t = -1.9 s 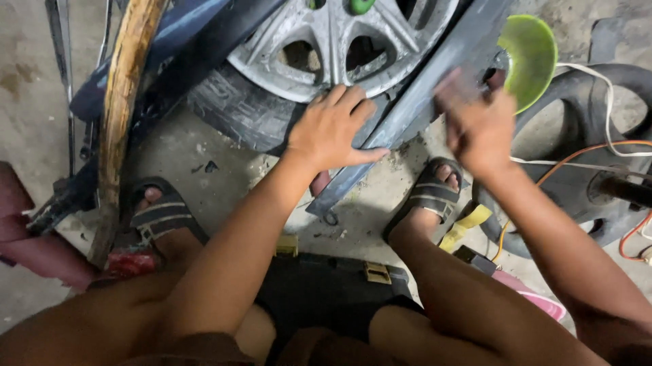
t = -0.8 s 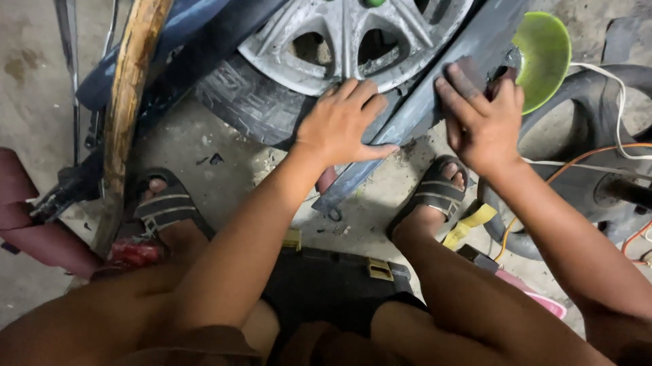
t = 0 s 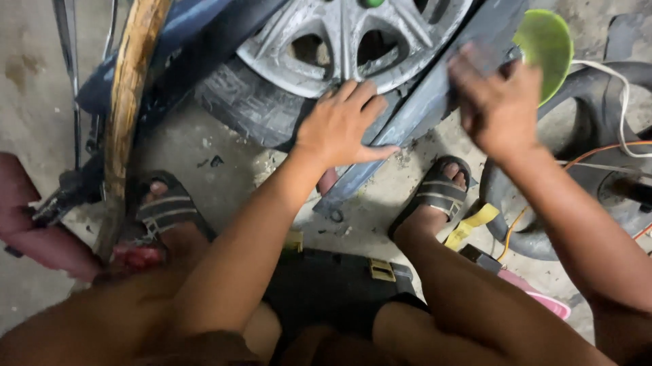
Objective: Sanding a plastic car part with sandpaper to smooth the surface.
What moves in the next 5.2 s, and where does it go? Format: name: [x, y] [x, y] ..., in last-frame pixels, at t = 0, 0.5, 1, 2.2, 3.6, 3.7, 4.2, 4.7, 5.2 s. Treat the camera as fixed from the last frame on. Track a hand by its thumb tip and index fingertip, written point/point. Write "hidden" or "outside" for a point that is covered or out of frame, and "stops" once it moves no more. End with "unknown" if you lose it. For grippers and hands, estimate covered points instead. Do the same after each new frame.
folded piece of sandpaper: [479, 59] [463, 72] [455, 79] [486, 42] [460, 79] [451, 94] [460, 89] [427, 116] [484, 64]
left hand: [393, 144]/[376, 104] [393, 144]/[378, 102] [392, 144]/[377, 100] [388, 145]/[371, 103] [370, 152]/[391, 97] [375, 149]/[396, 90] [380, 148]/[396, 95] [380, 142]/[392, 93] [383, 142]/[393, 93]
right hand: [468, 89]/[452, 60] [461, 95]/[439, 69] [447, 106]/[429, 79] [468, 72]/[467, 44] [442, 108]/[439, 83] [432, 123]/[428, 99] [448, 117]/[439, 93] [410, 144]/[407, 119] [458, 93]/[461, 62]

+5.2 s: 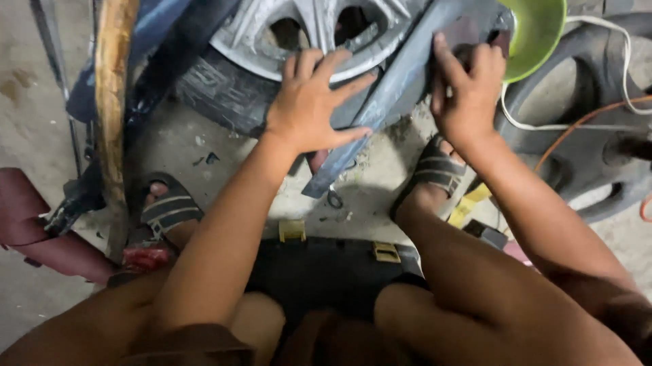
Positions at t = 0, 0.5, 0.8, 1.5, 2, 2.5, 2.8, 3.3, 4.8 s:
folded piece of sandpaper: [461, 36] [407, 95] [431, 74] [415, 88] [444, 46] [441, 79] [435, 87] [435, 92] [460, 31]
right hand: [439, 69]/[436, 36] [399, 130]/[386, 99] [418, 108]/[411, 70] [404, 81]/[410, 132] [426, 70]/[425, 42] [443, 75]/[434, 83] [435, 81]/[438, 89] [425, 92]/[440, 94] [443, 30]/[468, 28]

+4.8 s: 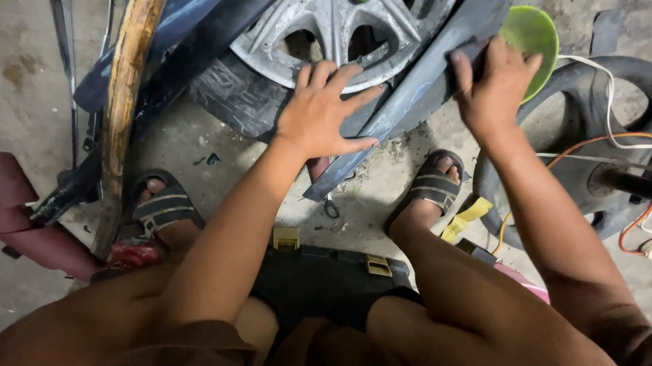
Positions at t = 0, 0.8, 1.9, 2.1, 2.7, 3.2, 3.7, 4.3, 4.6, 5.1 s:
folded piece of sandpaper: [472, 55] [456, 67] [462, 64] [429, 96] [451, 77] [443, 77] [430, 89] [417, 103] [421, 101] [418, 109]
right hand: [456, 53]/[480, 53] [437, 62]/[464, 71] [440, 63]/[470, 76] [408, 98]/[438, 104] [433, 74]/[454, 89] [425, 73]/[455, 76] [411, 87]/[446, 90] [392, 112]/[430, 103] [397, 110]/[436, 106] [398, 113]/[432, 113]

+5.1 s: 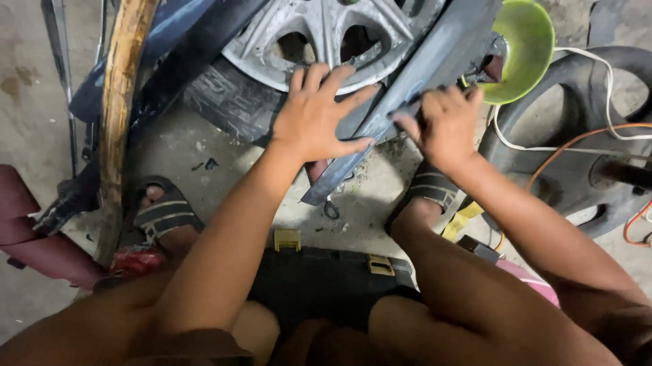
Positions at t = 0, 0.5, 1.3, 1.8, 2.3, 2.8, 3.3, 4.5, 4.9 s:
folded piece of sandpaper: [411, 110] [423, 97] [431, 82] [433, 82] [423, 93] [408, 111] [415, 100] [417, 100] [432, 78]
right hand: [391, 114]/[425, 113] [406, 101]/[430, 99] [408, 84]/[437, 84] [412, 84]/[445, 92] [401, 98]/[432, 100] [386, 117]/[421, 119] [393, 105]/[423, 106] [394, 104]/[421, 108] [407, 79]/[433, 89]

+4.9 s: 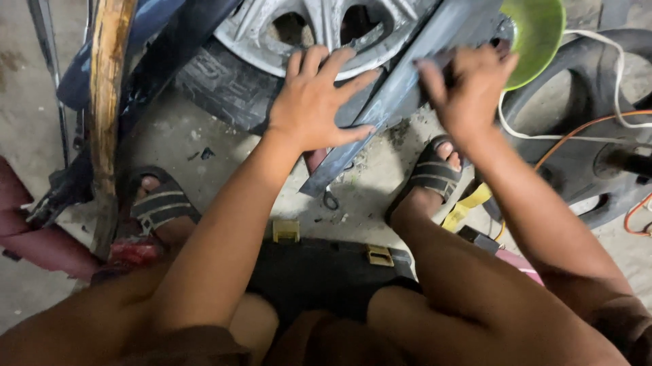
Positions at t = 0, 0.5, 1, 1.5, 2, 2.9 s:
folded piece of sandpaper: [439, 61] [431, 71] [437, 64] [417, 70] [436, 60] [431, 63]
right hand: [412, 62]/[439, 74] [408, 71]/[432, 73] [417, 59]/[442, 88] [395, 67]/[417, 77] [415, 59]/[433, 72] [405, 67]/[425, 71]

